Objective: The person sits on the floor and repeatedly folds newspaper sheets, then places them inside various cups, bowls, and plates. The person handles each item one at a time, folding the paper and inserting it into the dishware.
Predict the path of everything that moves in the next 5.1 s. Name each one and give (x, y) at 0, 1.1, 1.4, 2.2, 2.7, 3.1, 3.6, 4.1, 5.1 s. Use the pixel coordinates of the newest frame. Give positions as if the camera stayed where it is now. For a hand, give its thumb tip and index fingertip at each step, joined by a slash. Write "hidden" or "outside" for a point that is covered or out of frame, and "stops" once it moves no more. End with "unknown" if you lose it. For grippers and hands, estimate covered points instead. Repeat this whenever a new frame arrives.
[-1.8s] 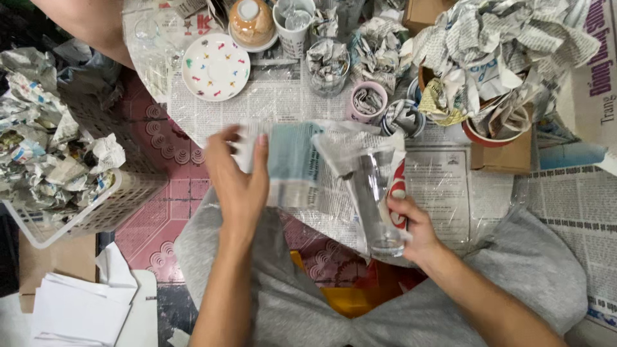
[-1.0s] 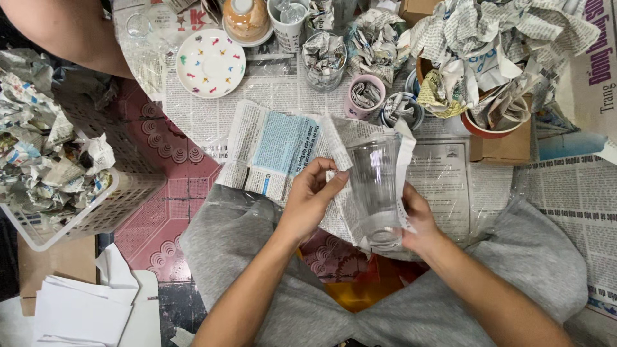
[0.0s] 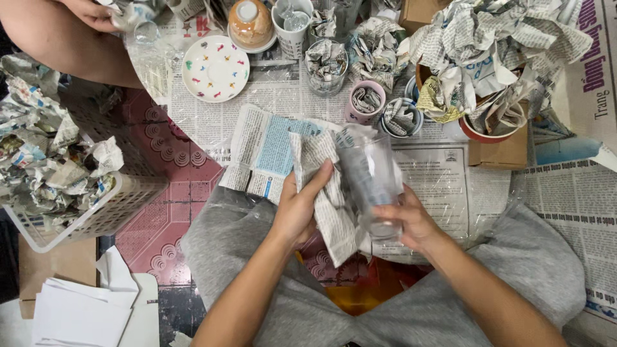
tall clear ribbed glass: (372, 183) (442, 169) (452, 156) (458, 151) stops
newspaper sheet with blue text box: (262, 149) (262, 149) (258, 144) (246, 131) (249, 161) (272, 132) (297, 131) (311, 151) hidden
newspaper sheet with photo and blue headline: (326, 193) (317, 175) (307, 171) (309, 179) (328, 167) (322, 179) (332, 180) (339, 183) (350, 201)
left hand: (325, 166)/(333, 163) (301, 152)/(246, 120) (273, 138)/(222, 119) (268, 159)/(238, 143) (263, 137)/(275, 139) (288, 161)/(279, 146) (301, 160)/(301, 138) (322, 173)/(294, 137) (343, 205)/(355, 182)
right hand: (377, 211)/(368, 185) (407, 191)/(442, 149) (416, 173)/(457, 138) (403, 217)/(430, 190) (288, 181)/(285, 157) (343, 170)/(354, 145) (347, 171)/(357, 146) (344, 167)/(372, 134) (373, 206)/(377, 166)

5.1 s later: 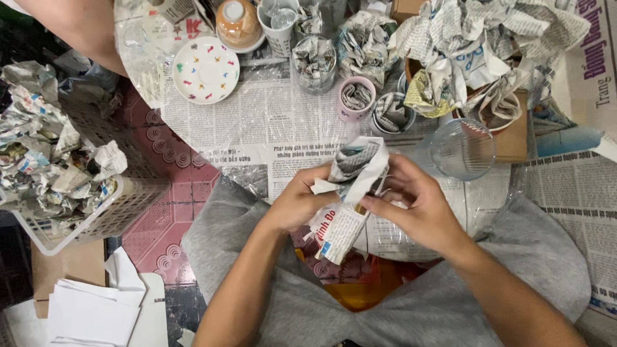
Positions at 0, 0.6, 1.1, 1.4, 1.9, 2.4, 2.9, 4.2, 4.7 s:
newspaper sheet with photo and blue headline: (349, 196) (360, 214) (418, 197) (483, 161) (457, 143) (446, 145) (438, 161) (451, 147) (451, 147)
newspaper sheet with light blue stripe: (367, 46) (367, 46) (367, 46) (367, 46) (367, 46) (367, 46) (367, 46) (365, 20) (377, 34)
left hand: (342, 200)/(353, 177) (355, 198)/(371, 179) (401, 190)/(411, 173) (451, 193)/(470, 151) (437, 158)/(450, 137) (444, 171)/(449, 152) (356, 187)/(364, 189) (331, 154)/(320, 133) (331, 156)/(317, 133)
right hand: (371, 201)/(374, 160) (387, 206)/(371, 202) (423, 235)/(438, 183) (512, 161)/(535, 144) (471, 155)/(469, 134) (455, 163)/(453, 147) (424, 180)/(435, 155) (343, 66)/(355, 46) (357, 67)/(363, 54)

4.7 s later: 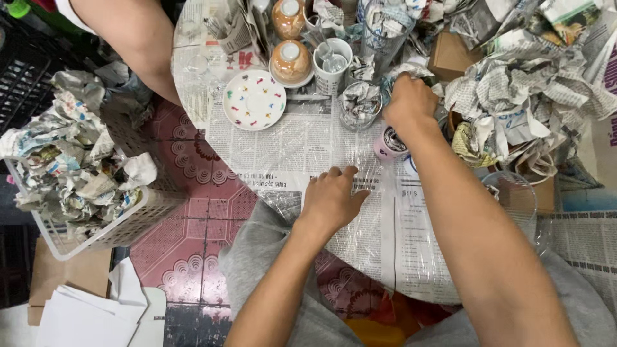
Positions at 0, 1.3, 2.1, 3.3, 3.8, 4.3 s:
newspaper sheet with light blue stripe: (416, 82) (422, 66) (388, 224) (380, 239) (388, 247) (387, 253)
small crumpled newspaper wad: hidden hidden (394, 218) (395, 224) (415, 227) (414, 235)
left hand: (365, 194)/(352, 170) (360, 195)/(343, 170) (377, 217)/(362, 200) (372, 225)/(386, 193) (397, 229)/(398, 185) (405, 241)/(416, 220)
right hand: (394, 110)/(400, 98) (417, 71)/(445, 53) (414, 266)/(388, 242) (382, 258)/(395, 217) (425, 235)/(429, 227) (411, 248)/(425, 241)

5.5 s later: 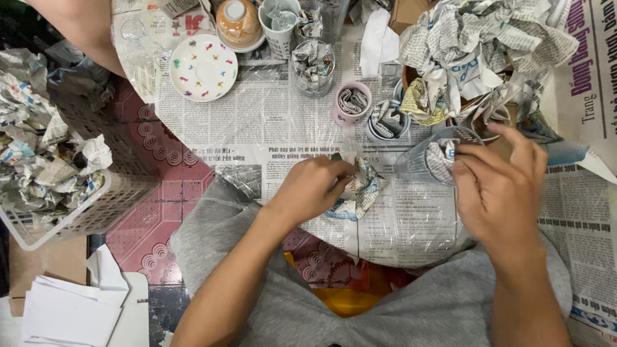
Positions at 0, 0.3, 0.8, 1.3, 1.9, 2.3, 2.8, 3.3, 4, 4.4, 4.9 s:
newspaper sheet with light blue stripe: (357, 193) (356, 193) (354, 194) (348, 192) (346, 191) (341, 185) (336, 183) (336, 182) (325, 151) (333, 156) (329, 159)
left hand: (349, 181)/(353, 172) (339, 187)/(345, 157) (335, 180)/(339, 156) (326, 184)/(343, 147) (328, 186)/(327, 180) (309, 153)/(305, 149) (289, 152)/(277, 125) (326, 132)/(316, 131) (348, 179)/(352, 174) (342, 192)/(349, 177) (347, 218)/(346, 170)
right hand: (456, 167)/(455, 166) (449, 167)/(454, 164) (419, 192)/(422, 192) (350, 228)/(355, 200) (353, 230)/(356, 202) (347, 221)/(361, 193) (348, 227)/(349, 194) (349, 223)/(348, 197) (352, 229)/(354, 192) (369, 219)/(367, 198) (357, 229)/(357, 201)

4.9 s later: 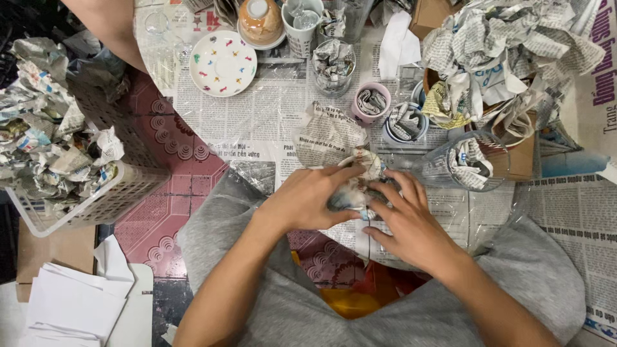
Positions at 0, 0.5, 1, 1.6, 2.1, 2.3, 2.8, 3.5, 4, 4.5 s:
cream ceramic cup: hidden (353, 185) (349, 178) (356, 186) (361, 187) (361, 186) (319, 153) (310, 140) stops
newspaper sheet with light blue stripe: (342, 159) (326, 175) (330, 171) (327, 176) (337, 212) (339, 215) (347, 221) (368, 209) (394, 219) (381, 225)
left hand: (360, 218)/(360, 170) (317, 227)/(303, 213) (327, 202)/(325, 171) (328, 195)/(328, 176) (346, 175)/(340, 161) (342, 174)/(340, 165) (296, 148)/(296, 142) (295, 143)/(277, 137) (311, 225)/(300, 170) (307, 232)/(305, 189)
right hand: (366, 231)/(368, 202) (360, 234)/(364, 216) (349, 237)/(341, 190) (375, 246)/(392, 222) (380, 275)/(407, 231) (370, 253)/(399, 193) (396, 301)/(394, 230) (450, 256)/(451, 246) (464, 251)/(455, 256) (445, 239)/(457, 231)

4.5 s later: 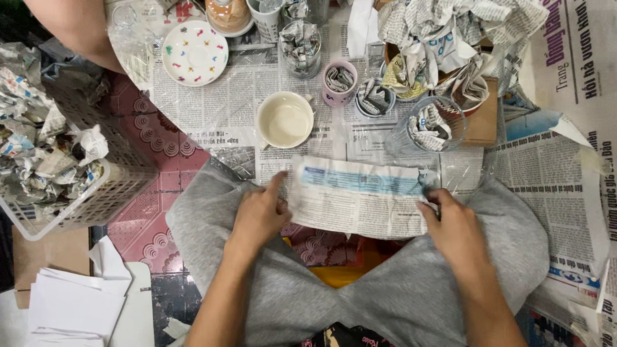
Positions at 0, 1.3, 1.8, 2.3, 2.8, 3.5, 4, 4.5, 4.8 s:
newspaper sheet with light blue stripe: (359, 196) (394, 197) (387, 200) (389, 243) (387, 259) (370, 203) (291, 154) (283, 122) (284, 120)
left hand: (289, 210)/(282, 168) (351, 215)/(353, 184) (333, 214)/(361, 190) (366, 237)/(379, 222) (363, 256)/(378, 260) (356, 191)/(371, 192) (283, 154)/(288, 152) (270, 116)/(265, 109) (275, 111)/(257, 100)
right hand: (420, 203)/(431, 195) (413, 215)/(423, 177) (395, 224)/(417, 171) (400, 235)/(392, 196) (400, 251)/(394, 236) (367, 238)/(358, 210) (317, 179)/(300, 163) (291, 159)/(288, 136) (300, 153)/(285, 127)

